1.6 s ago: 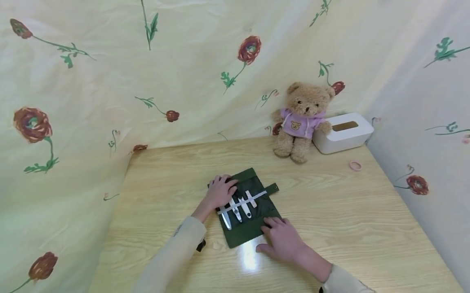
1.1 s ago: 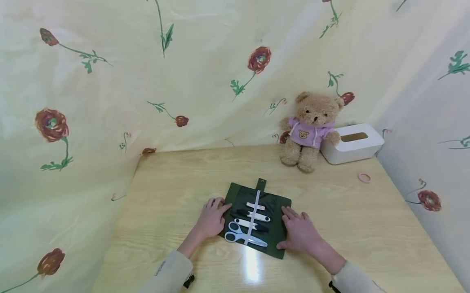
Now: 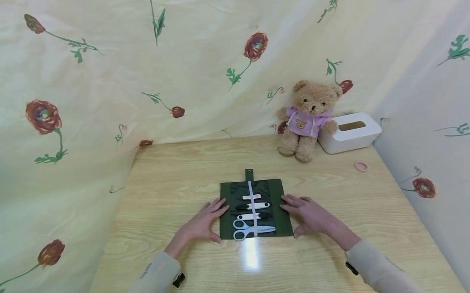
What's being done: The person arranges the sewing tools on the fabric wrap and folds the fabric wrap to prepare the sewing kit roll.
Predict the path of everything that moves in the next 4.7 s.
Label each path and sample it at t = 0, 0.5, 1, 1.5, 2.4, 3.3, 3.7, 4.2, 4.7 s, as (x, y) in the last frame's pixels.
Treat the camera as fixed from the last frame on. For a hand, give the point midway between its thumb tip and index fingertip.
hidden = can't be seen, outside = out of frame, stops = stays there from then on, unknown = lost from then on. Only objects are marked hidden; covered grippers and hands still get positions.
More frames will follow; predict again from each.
dark green fabric wrap with sewing tools: (254, 209) (254, 209) (254, 208) (254, 207) (252, 201) (252, 197) stops
left hand: (233, 224) (235, 225) (237, 229) (235, 220) (231, 208) (229, 203) (230, 203) (234, 203) (235, 208)
right hand: (294, 221) (292, 223) (291, 221) (291, 220) (290, 215) (294, 208) (292, 201) (286, 204) (287, 206)

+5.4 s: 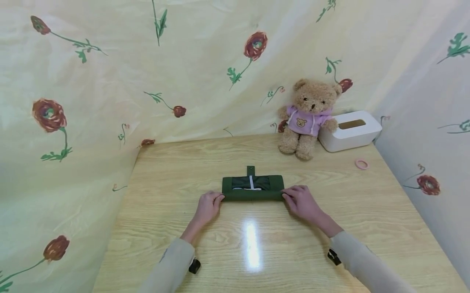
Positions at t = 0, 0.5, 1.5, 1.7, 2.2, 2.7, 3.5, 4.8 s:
left hand: (232, 197) (228, 191) (239, 182) (239, 182) (240, 178) (248, 185) (246, 179) unknown
right hand: (290, 194) (288, 186) (287, 181) (287, 180) (289, 175) (289, 175) (289, 175) (286, 178)

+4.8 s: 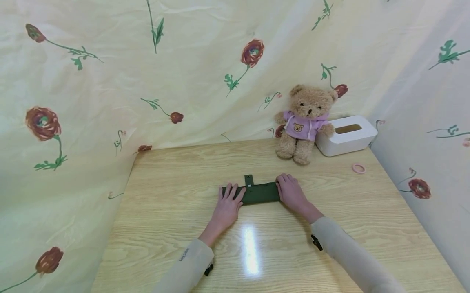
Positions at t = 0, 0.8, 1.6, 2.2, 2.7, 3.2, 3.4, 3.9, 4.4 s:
right hand: (285, 183) (286, 185) (286, 189) (265, 180) (265, 181) (263, 185) (263, 187) (264, 194) (263, 197)

